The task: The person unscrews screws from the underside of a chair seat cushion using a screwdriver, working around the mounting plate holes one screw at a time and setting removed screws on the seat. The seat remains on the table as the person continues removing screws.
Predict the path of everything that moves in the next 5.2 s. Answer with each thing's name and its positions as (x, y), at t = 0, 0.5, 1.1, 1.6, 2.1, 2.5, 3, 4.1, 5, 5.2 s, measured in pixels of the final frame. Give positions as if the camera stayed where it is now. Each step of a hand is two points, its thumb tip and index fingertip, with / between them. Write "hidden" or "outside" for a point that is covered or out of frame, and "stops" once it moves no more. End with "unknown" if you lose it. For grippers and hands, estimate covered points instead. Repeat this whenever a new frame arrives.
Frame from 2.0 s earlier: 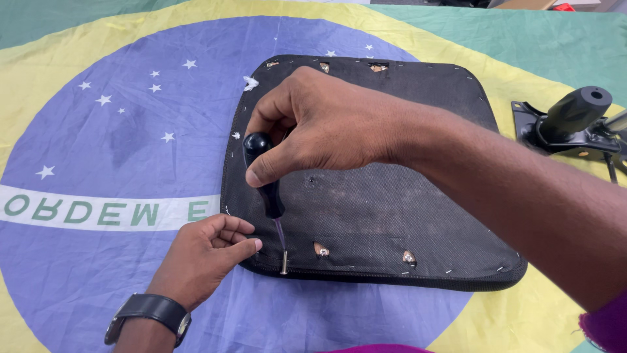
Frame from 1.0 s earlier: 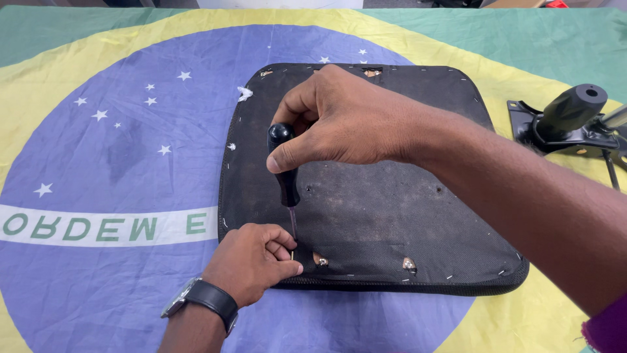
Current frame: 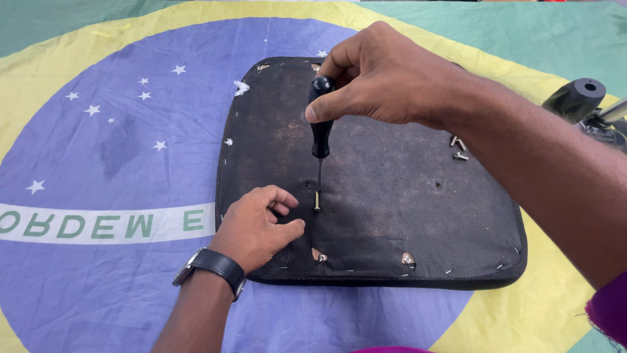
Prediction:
black-handled screwdriver: (320, 137) (358, 112) (409, 95) (441, 86) (469, 85) (477, 79) (430, 119) (411, 109) (403, 140) (388, 148)
silver screw: (317, 201) (340, 174) (380, 153) (403, 145) (432, 140) (431, 143) (412, 150) stops
left hand: (302, 225)/(292, 208) (337, 210)/(322, 170) (362, 180)/(357, 146) (389, 162)/(394, 146) (430, 153)/(422, 147) (433, 155)/(424, 152) (375, 198)/(360, 177) (351, 204)/(335, 194) (300, 241)/(287, 242) (295, 248)/(282, 248)
right hand: (316, 118)/(329, 98) (359, 90)/(369, 76) (418, 73)/(426, 60) (451, 67)/(464, 57) (485, 57)/(490, 56) (502, 48)/(506, 47) (440, 94)/(446, 80) (410, 88)/(438, 74) (400, 117)/(428, 104) (382, 130)/(409, 113)

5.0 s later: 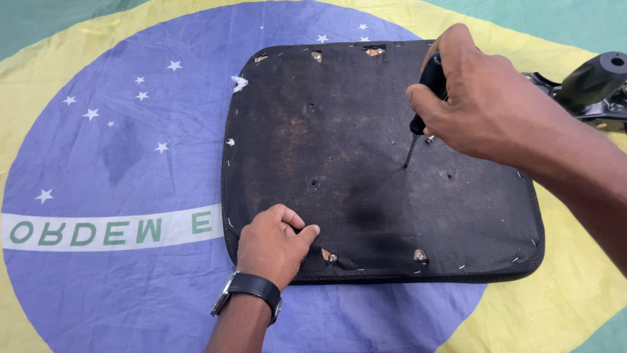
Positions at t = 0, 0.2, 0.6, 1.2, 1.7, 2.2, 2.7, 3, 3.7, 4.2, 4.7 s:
black-handled screwdriver: (421, 116) (405, 125) (404, 126) (370, 174) (345, 208) (334, 216) (319, 224) (319, 227) (309, 233) (314, 224) (303, 245)
left hand: (314, 230)/(300, 232) (309, 237)/(296, 238) (300, 256)/(296, 244) (317, 269)/(315, 260) (320, 269)/(316, 259) (319, 268)/(316, 258) (318, 269)/(317, 257) (318, 268)/(316, 258) (319, 269)/(316, 259) (321, 268)/(318, 256) (325, 268)/(317, 263)
right hand: (417, 90)/(448, 73) (398, 106)/(427, 85) (399, 119)/(419, 83) (372, 152)/(388, 127) (339, 200)/(353, 169) (316, 193)/(365, 201) (311, 215)/(320, 192) (302, 209)/(333, 194) (286, 226)/(304, 208) (303, 213)/(320, 174) (276, 230)/(313, 208)

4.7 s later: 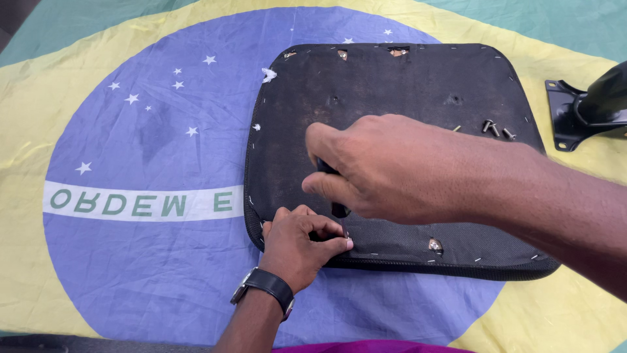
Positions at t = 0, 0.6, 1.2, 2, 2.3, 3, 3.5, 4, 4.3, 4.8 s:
black-handled screwdriver: (339, 206) (343, 206) (349, 194) (340, 188) (340, 188) (339, 193) (333, 193) (329, 201) (336, 192) (332, 200)
left hand: (350, 246)/(343, 242) (351, 246)/(343, 242) (354, 243)/(347, 236) (326, 206)/(331, 177) (343, 200)/(346, 172) (356, 212)/(341, 196) (339, 211)/(340, 202) (345, 216)/(338, 206) (342, 211)/(336, 208) (349, 214)/(332, 211)
right hand: (314, 189)/(349, 172) (326, 196)/(340, 186) (309, 159)/(368, 161) (342, 185)/(330, 147) (335, 181)/(309, 151) (320, 179)/(352, 169) (315, 189)/(300, 163) (292, 178)/(341, 174) (303, 173)/(336, 164) (300, 178)/(322, 169)

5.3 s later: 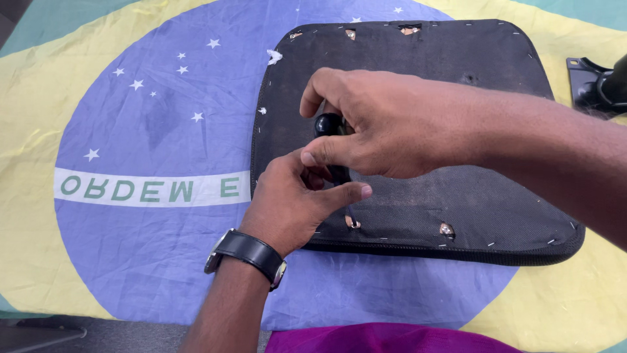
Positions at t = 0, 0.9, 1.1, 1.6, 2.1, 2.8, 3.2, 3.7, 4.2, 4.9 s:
black-handled screwdriver: (338, 172) (346, 162) (345, 163) (353, 167) (352, 172) (356, 169) (349, 183) (349, 166) (336, 188) (348, 166)
thin metal hex key: (344, 127) (357, 102) (357, 98) hidden hidden hidden hidden hidden hidden hidden
left hand: (365, 193)/(338, 187) (361, 187)/(338, 180) (346, 178)/(346, 162) (370, 186)/(354, 171) (360, 191)/(356, 174) (371, 191)/(354, 172) (354, 200)/(347, 180) (365, 192)/(350, 180) (358, 202)/(345, 189) (369, 183)/(349, 168)
right hand: (297, 152)/(315, 113) (330, 133)/(322, 105) (334, 134)/(316, 103) (331, 137)/(378, 143) (335, 153)/(359, 144) (332, 146)/(382, 138) (339, 180)/(348, 160) (331, 164)/(376, 144) (298, 182)/(339, 159) (316, 142)/(379, 133)

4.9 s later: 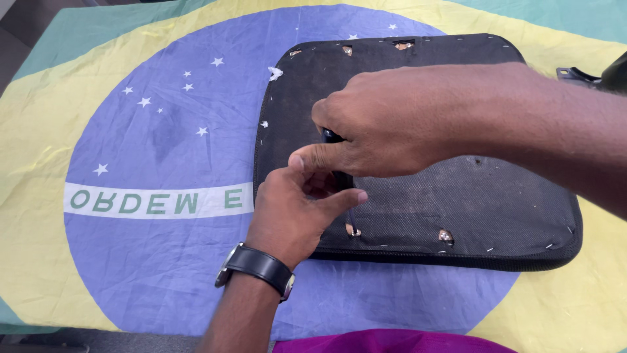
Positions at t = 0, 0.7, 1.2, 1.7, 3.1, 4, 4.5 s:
black-handled screwdriver: (342, 179) (351, 175) (346, 177) (334, 179) (344, 178) (329, 173) (339, 176)
left hand: (362, 196)/(343, 181) (353, 193)/(348, 179) (365, 194)/(345, 175) (350, 199)/(347, 192) (374, 201)/(337, 187) (357, 191)/(330, 181) (367, 195)/(336, 174)
right hand: (310, 158)/(370, 147) (329, 155)/(349, 133) (322, 155)/(328, 139) (332, 176)/(296, 148) (322, 154)/(314, 129) (325, 145)/(329, 140) (328, 146)/(345, 140)

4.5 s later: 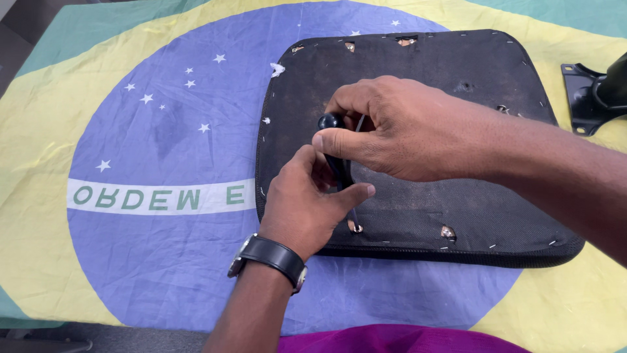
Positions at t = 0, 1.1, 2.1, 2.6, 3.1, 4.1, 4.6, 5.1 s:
black-handled screwdriver: (341, 172) (350, 168) (355, 160) (364, 160) (366, 159) (358, 157) (362, 159) (358, 165)
thin metal hex key: (360, 123) hidden hidden hidden (398, 108) (391, 113) (388, 109) (381, 110)
left hand: (369, 190)/(338, 169) (370, 187)/(357, 173) (366, 177)/(366, 164) (372, 175)/(369, 157) (371, 173)/(368, 159) (362, 169)/(372, 164) (369, 175)/(371, 167) (377, 183)/(364, 175)
right hand: (330, 141)/(347, 136) (352, 127)/(330, 104) (363, 117)/(344, 102) (367, 120)/(354, 97) (366, 126)/(358, 102) (356, 125)/(353, 101) (350, 124)/(351, 111) (343, 134)/(342, 118)

